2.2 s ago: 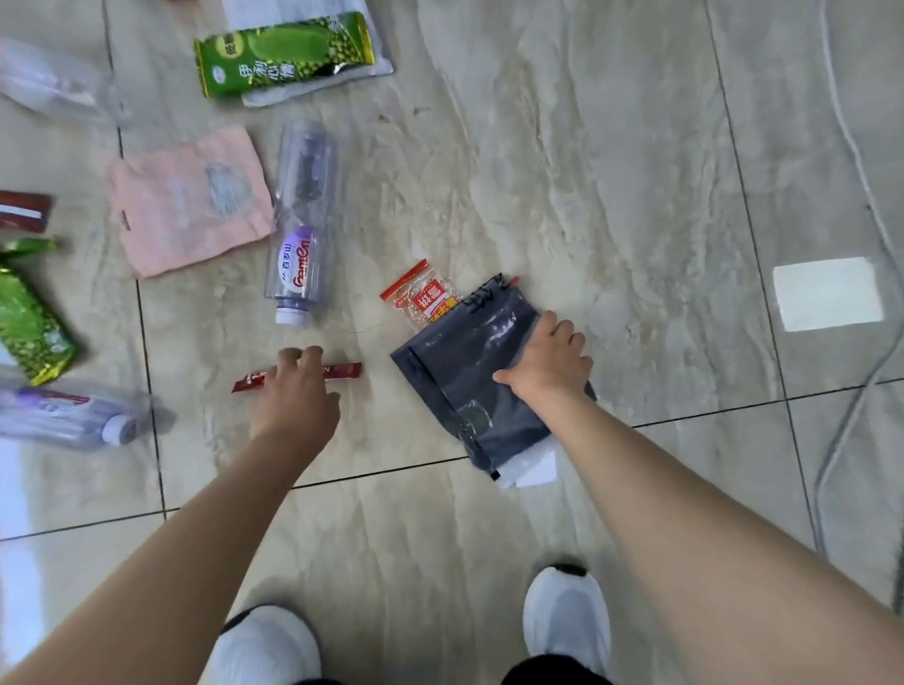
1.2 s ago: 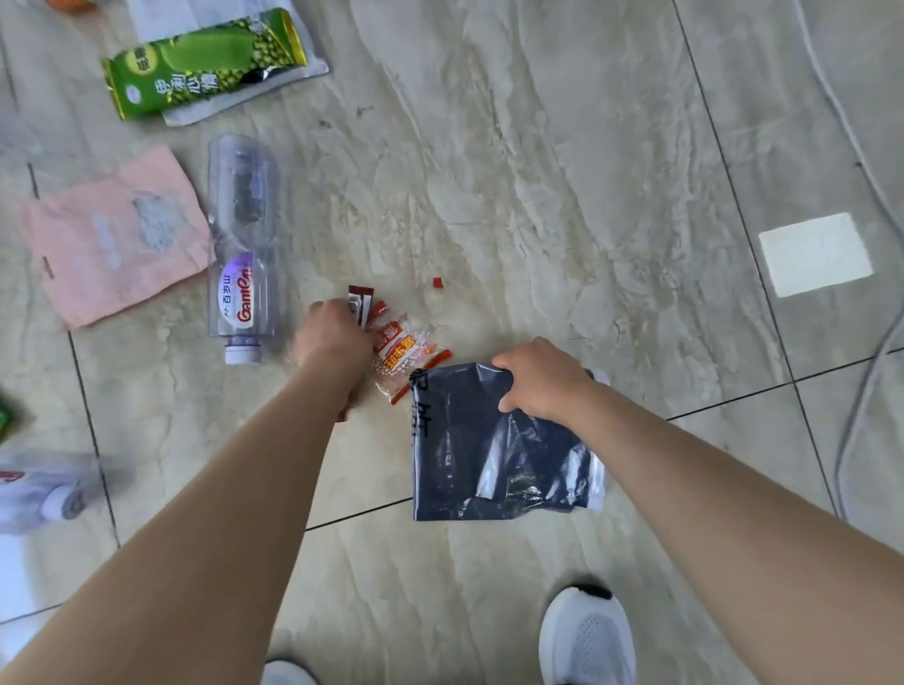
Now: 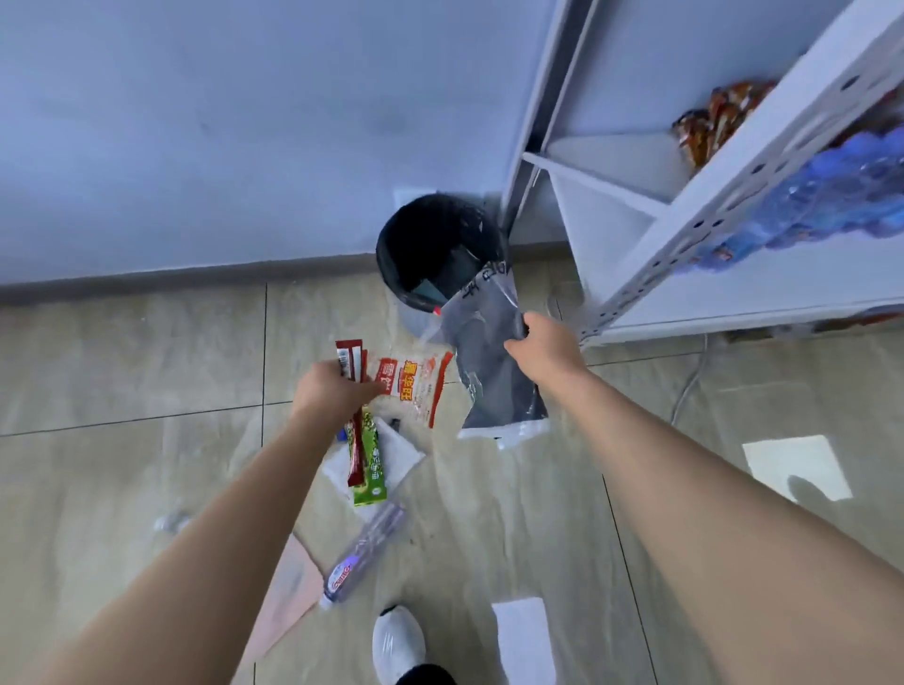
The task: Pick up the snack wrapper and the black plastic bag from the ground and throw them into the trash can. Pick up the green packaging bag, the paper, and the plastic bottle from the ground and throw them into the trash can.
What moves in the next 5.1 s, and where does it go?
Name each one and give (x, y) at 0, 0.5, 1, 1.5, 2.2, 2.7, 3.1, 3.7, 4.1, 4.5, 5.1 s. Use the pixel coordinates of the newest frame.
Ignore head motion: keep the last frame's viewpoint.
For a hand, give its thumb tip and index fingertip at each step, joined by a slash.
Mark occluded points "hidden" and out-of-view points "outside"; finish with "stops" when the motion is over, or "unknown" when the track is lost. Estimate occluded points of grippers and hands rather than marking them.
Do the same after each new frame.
black plastic bag: (492, 353) (451, 219) (455, 247) (441, 254) (441, 254) (441, 254) (441, 254) (441, 254) (441, 254) (441, 254) hidden
red strip-shaped wrapper: (353, 410) (391, 275) (436, 264) hidden hidden hidden hidden hidden hidden hidden hidden
orange and clear snack wrapper: (408, 384) (425, 267) hidden hidden hidden hidden hidden hidden hidden hidden hidden
green ice cream wrapper: (370, 459) (370, 459) (370, 459) (370, 459) (370, 459) (370, 459) (372, 432) (385, 424) (416, 307) (460, 188) (447, 256)
white paper packet: (381, 459) (381, 459) (381, 459) (381, 459) (381, 459) (381, 459) (381, 459) (371, 460) (400, 353) (449, 225) (456, 236)
clear bottle with purple label: (363, 554) (363, 554) (363, 554) (363, 554) (363, 554) (372, 546) (332, 539) (294, 537) (325, 417) (376, 262) (423, 251)
left hand: (387, 386)/(370, 387) (404, 258)/(384, 257) (430, 237)/(400, 252) (347, 381)/(304, 382) (358, 576)/(330, 561) (368, 566)/(349, 562) (338, 547)/(317, 555) (306, 533)/(284, 554) (337, 394)/(320, 420) (384, 247)/(376, 268) (421, 229)/(413, 256)
right hand: (512, 340)/(516, 343) (472, 195)/(473, 197) (452, 202)/(470, 198) (379, 288)/(411, 276) (359, 513)/(383, 504) (358, 467)/(382, 455) (371, 456)/(398, 419) (380, 454)/(395, 444) (414, 333)/(429, 334) (477, 203)/(469, 203) (460, 233)/(480, 222)

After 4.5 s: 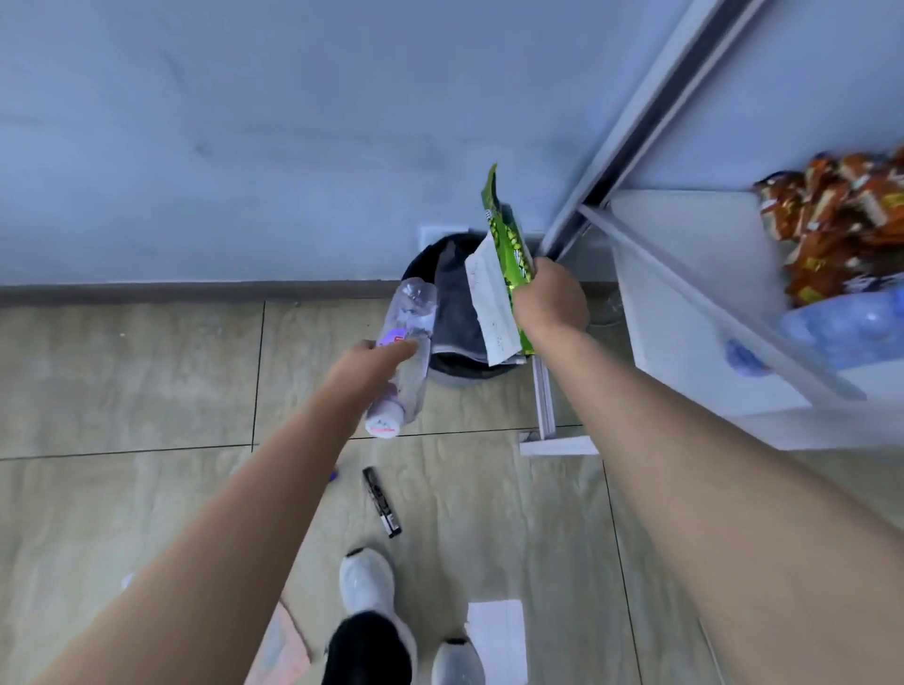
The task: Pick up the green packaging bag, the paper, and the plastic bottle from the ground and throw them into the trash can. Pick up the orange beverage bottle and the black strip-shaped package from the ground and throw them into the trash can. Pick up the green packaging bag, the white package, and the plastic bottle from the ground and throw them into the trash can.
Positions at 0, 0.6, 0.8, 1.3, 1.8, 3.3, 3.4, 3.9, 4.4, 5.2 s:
green ice cream wrapper: (508, 257) (475, 305) (443, 315) (443, 315) (443, 315) hidden hidden hidden hidden hidden
white paper packet: (492, 299) (487, 284) (472, 313) stops
clear bottle with purple label: (403, 356) (452, 309) (456, 330) stops
orange-label Fanta bottle: (295, 522) (295, 522) (295, 522) (295, 522) (295, 522) (417, 310) (430, 301) (437, 305) (437, 305) hidden
black strip-shaped package: (381, 501) (381, 501) (381, 501) (381, 501) (381, 501) (488, 279) (483, 281) hidden hidden hidden
left hand: (415, 339)/(400, 354) (450, 281)/(437, 306) (441, 286)/(418, 294) (302, 417)/(274, 400) (283, 579)/(258, 558) (438, 311)/(408, 328) (450, 293)/(420, 309) (389, 321)/(354, 314) (273, 544)/(232, 532) outside
right hand: (533, 288)/(521, 283) (494, 288)/(517, 275) (489, 289)/(513, 275) (354, 345)/(378, 353) (335, 529)/(353, 519) (493, 295)/(506, 308) (489, 284)/(507, 300) (456, 279)/(478, 277) (336, 498)/(368, 490) outside

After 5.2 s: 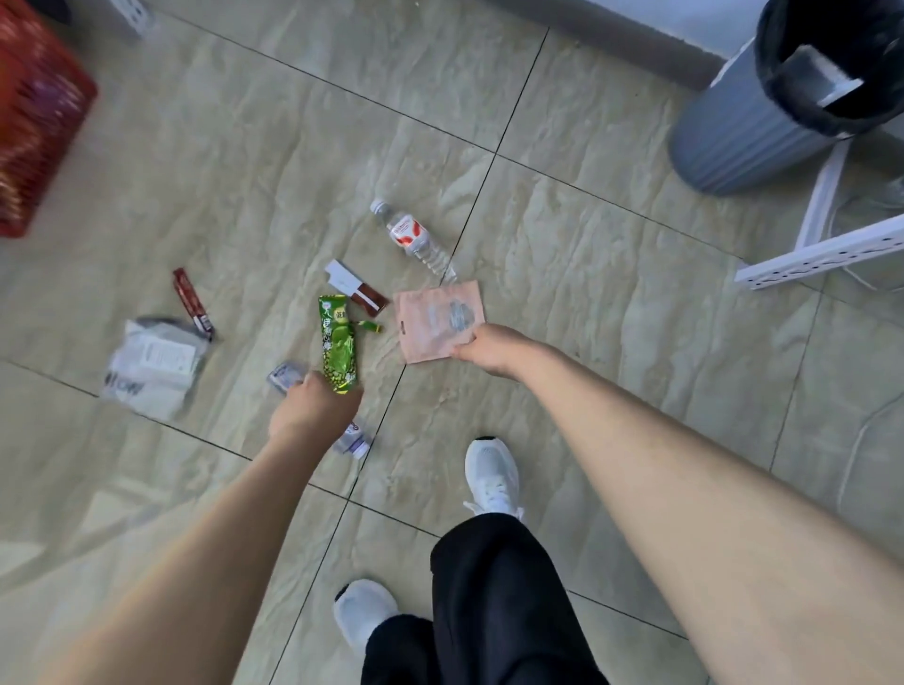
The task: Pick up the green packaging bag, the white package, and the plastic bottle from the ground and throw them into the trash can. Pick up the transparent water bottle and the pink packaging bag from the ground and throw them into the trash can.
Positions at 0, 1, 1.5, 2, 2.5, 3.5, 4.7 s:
torn green ice cream wrapper: (338, 343) (338, 343) (330, 296) (368, 274) (700, 60) (847, 50) (807, 77)
white and brown package: (356, 288) (356, 288) (340, 275) (373, 252) outside outside hidden
clear bottle with purple label: (319, 410) (287, 360) (280, 362) (294, 351) (600, 129) outside (825, 60)
left hand: (357, 386)/(323, 387) (300, 341)/(271, 347) (292, 342)/(266, 349) (314, 323)/(283, 327) (668, 76)/(589, 111) outside (444, 214)/(403, 227)
right hand: (453, 349)/(463, 351) (325, 340)/(368, 318) (352, 301)/(358, 271) (386, 280)/(391, 270) (740, 46)/(752, 51) outside (486, 181)/(503, 196)

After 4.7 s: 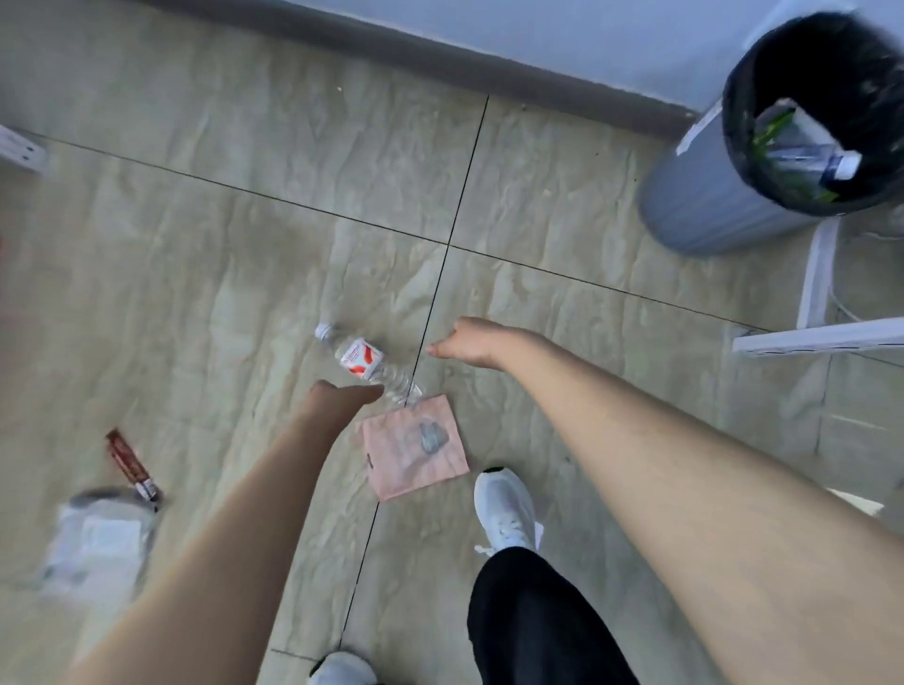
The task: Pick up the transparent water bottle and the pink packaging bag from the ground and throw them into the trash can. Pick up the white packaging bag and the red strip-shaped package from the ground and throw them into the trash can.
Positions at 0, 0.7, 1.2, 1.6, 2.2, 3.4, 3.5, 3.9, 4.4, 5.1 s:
clear water bottle with red and white label: (367, 362) (381, 346) (529, 229) outside (900, 55) (851, 118) stops
pink packaging bag: (412, 446) (422, 453) (463, 411) (756, 150) (827, 80) (779, 121) stops
left hand: (380, 391)/(339, 398) (382, 452)/(373, 450) (452, 387)/(440, 397) (794, 42)/(757, 62) outside (194, 332)/(161, 289) (48, 399)/(28, 349) outside outside (71, 561)/(50, 551)
right hand: (423, 349)/(451, 346) (386, 387)/(413, 355) (521, 291)/(566, 266) outside outside (235, 149)/(338, 145) (75, 236)/(220, 212) outside/(37, 321) outside (122, 484)/(154, 465)

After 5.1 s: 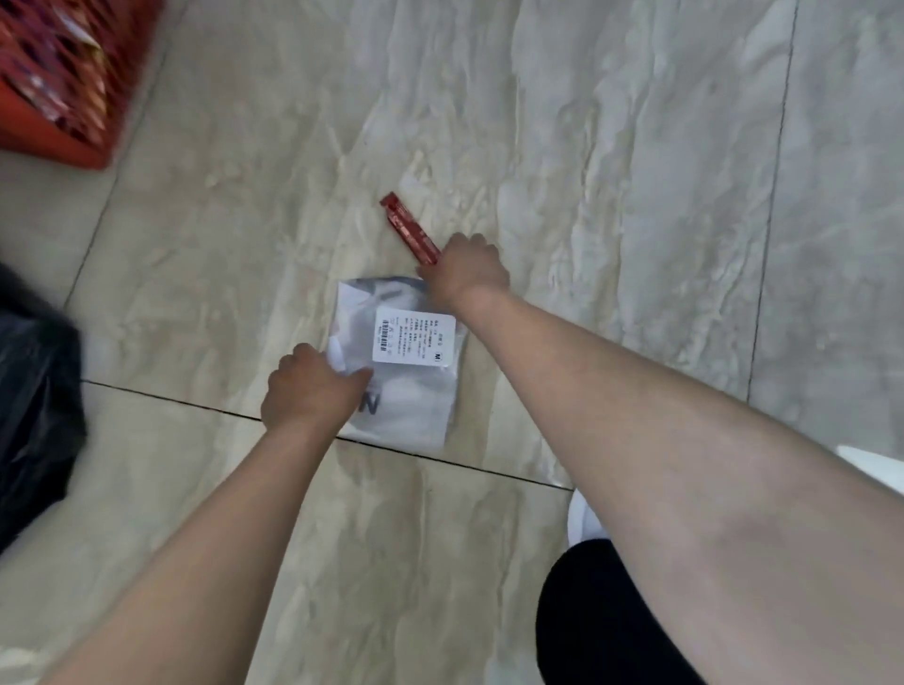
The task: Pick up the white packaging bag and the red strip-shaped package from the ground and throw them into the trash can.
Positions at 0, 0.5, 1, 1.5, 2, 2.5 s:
white translucent packaging bag: (395, 362) (386, 384) outside hidden outside outside
red strip-shaped package: (415, 237) (497, 250) outside hidden outside outside
left hand: (365, 371)/(313, 367) (362, 394)/(356, 389) outside unknown
right hand: (424, 263)/(453, 248) (499, 273)/(498, 269) outside unknown

